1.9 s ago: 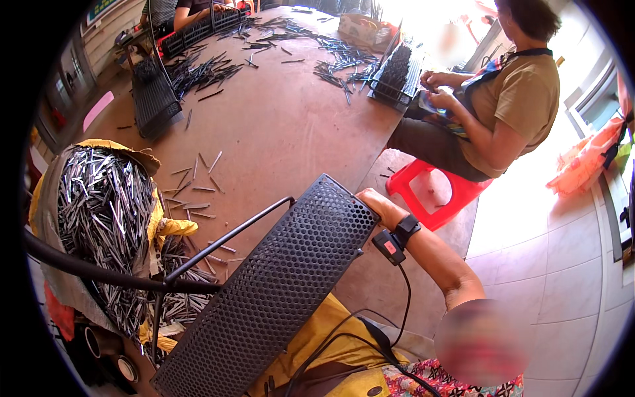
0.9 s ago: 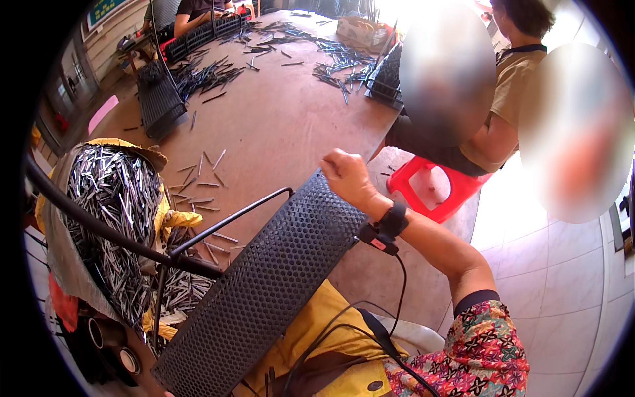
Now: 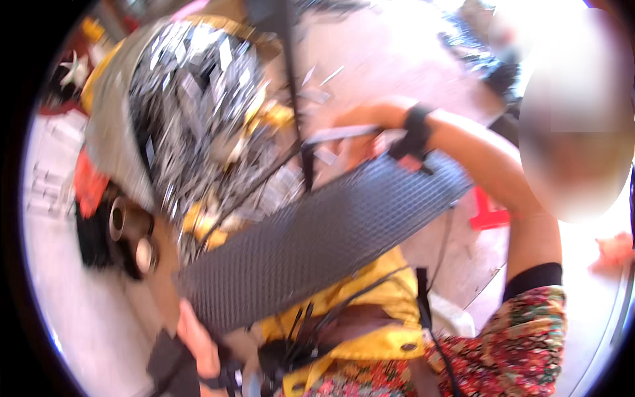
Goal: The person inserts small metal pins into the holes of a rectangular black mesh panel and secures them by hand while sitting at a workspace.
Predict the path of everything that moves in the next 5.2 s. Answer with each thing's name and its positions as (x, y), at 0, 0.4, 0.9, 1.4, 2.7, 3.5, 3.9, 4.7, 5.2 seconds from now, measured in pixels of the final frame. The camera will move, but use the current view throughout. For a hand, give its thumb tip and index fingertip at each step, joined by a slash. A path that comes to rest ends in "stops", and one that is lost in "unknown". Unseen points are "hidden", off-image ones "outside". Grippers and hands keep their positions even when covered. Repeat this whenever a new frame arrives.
black mesh panel with hanger frame: (322, 241) (323, 232) (322, 240) (321, 225) (311, 207) stops
small metal pin: hidden hidden hidden (322, 111) (321, 321) (327, 311) (322, 298) (321, 338) (240, 306)
left hand: (182, 303)/(190, 295) (188, 298)/(193, 296) (189, 289)/(195, 289) (189, 291)/(195, 288) (285, 346)/(289, 332) (317, 320)/(318, 310) (318, 314)/(315, 308) (317, 340)/(317, 339) (192, 326)/(180, 314)
right hand: (349, 165)/(338, 155) (337, 181)/(328, 172) (329, 169)/(330, 167) (318, 96)/(319, 96) (319, 308)/(317, 304) (326, 300)/(324, 296) (324, 288)/(321, 285) (343, 341)/(322, 333) (239, 295)/(228, 288)

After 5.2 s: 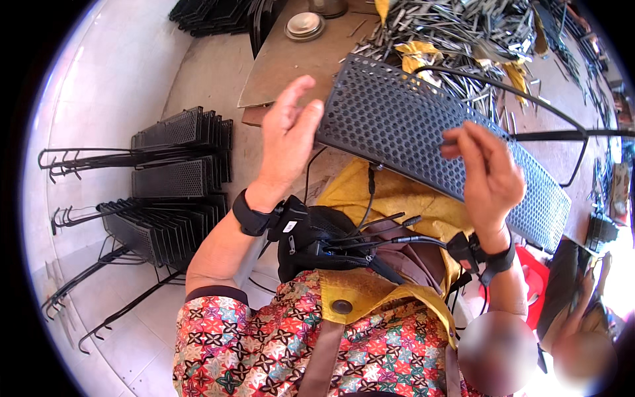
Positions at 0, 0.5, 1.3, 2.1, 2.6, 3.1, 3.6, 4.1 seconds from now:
black mesh panel with hanger frame: (451, 144) (467, 148) (468, 150) (461, 148) (456, 159) stops
small metal pin: (444, 145) (382, 51) (361, 59) hidden hidden hidden hidden hidden
left hand: (320, 105)/(314, 84) (346, 130)/(335, 101) (347, 132)/(336, 103) (344, 129)/(338, 103) (318, 68)/(323, 55) (355, 68)/(367, 64) (364, 41)/(369, 29) (465, 21)/outside
right hand: (463, 139)/(465, 123) (399, 42)/(397, 33) (369, 53)/(368, 46) (377, 48)/(384, 35) (479, 153)/(478, 140) (496, 178)/(495, 166) (501, 184)/(501, 174) (524, 232)/(528, 223)

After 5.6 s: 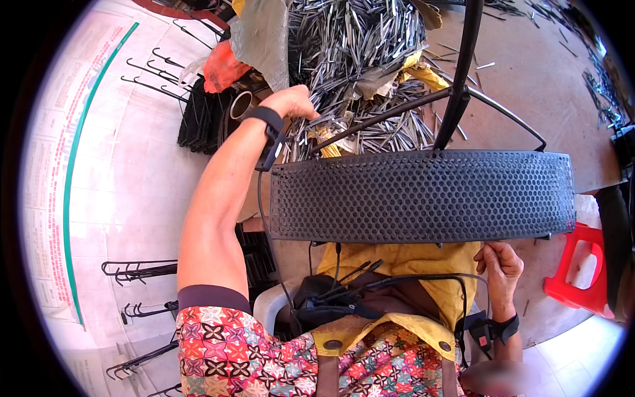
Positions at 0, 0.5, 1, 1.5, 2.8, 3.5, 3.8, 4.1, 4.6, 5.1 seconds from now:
bunch of metal pins: hidden hidden (323, 104) (318, 97) (306, 132) (312, 256) (309, 253) (309, 249) stops
small metal pin: hidden hidden hidden hidden hidden (320, 196) (288, 173) (278, 169) (270, 170) hidden
left hand: (315, 121)/(305, 111) (342, 109)/(316, 107) (329, 116)/(317, 110) (313, 108)/(304, 99) (319, 101)/(323, 112) (331, 260)/(327, 247) (323, 259)/(319, 243) stops
right hand: (488, 248)/(484, 247) (488, 247)/(484, 245) (483, 248)/(479, 247) (492, 250)/(488, 247) (446, 218)/(445, 205) (342, 211)/(341, 208) (301, 163)/(298, 159) (287, 157)/(280, 157) (285, 171)/(274, 171) (276, 183)/(291, 180)

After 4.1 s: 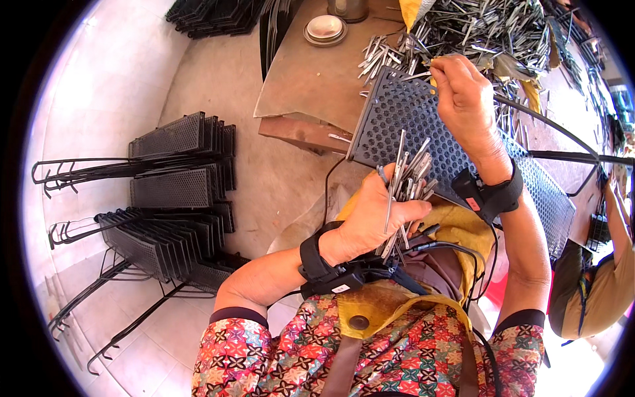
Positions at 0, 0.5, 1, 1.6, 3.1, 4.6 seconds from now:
bunch of metal pins: (405, 191) (408, 187) (407, 190) (406, 193) (406, 196) (407, 204)
small metal pin: (417, 76) (394, 69) hidden hidden hidden hidden
small metal pin: hidden hidden hidden (436, 79) (412, 81) hidden
left hand: (429, 207)/(422, 184) (429, 208)/(424, 184) (430, 207)/(423, 184) (428, 211)/(422, 187) (429, 213)/(423, 188) (431, 220)/(428, 194)
right hand: (441, 73)/(437, 68) (414, 83)/(407, 75) (425, 94)/(427, 99) (456, 69)/(454, 75) (412, 91)/(426, 92) (434, 126)/(430, 121)

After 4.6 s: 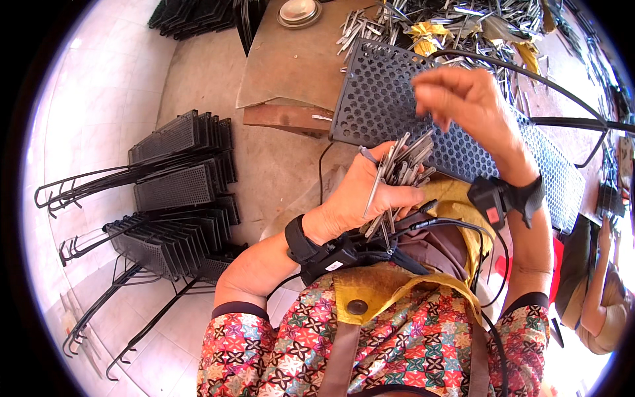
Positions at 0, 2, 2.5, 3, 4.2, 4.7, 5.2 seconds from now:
right hand: (415, 93)/(413, 88) (445, 74)/(451, 66) (434, 69)/(437, 63) (439, 52)/(440, 57) (403, 51)/(412, 46) (441, 96)/(460, 95) (470, 126)/(468, 117)

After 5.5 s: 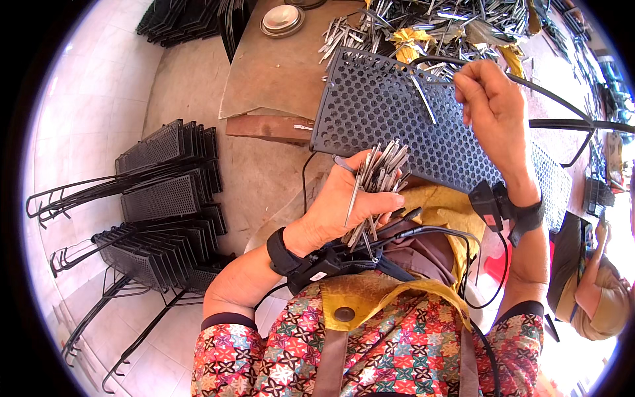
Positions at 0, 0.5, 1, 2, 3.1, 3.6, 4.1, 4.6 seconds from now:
small metal pin: (440, 82) (417, 71) (411, 63) hidden hidden hidden hidden hidden
small metal pin: (424, 99) (424, 99) (424, 99) hidden (423, 110) (435, 76) (414, 69) (412, 70)
right hand: (457, 77)/(461, 86) (436, 65)/(438, 73) (426, 49)/(431, 58) (420, 85)/(421, 68) (442, 99)/(440, 89) (455, 72)/(460, 61) (428, 63)/(427, 51) (431, 64)/(428, 54)

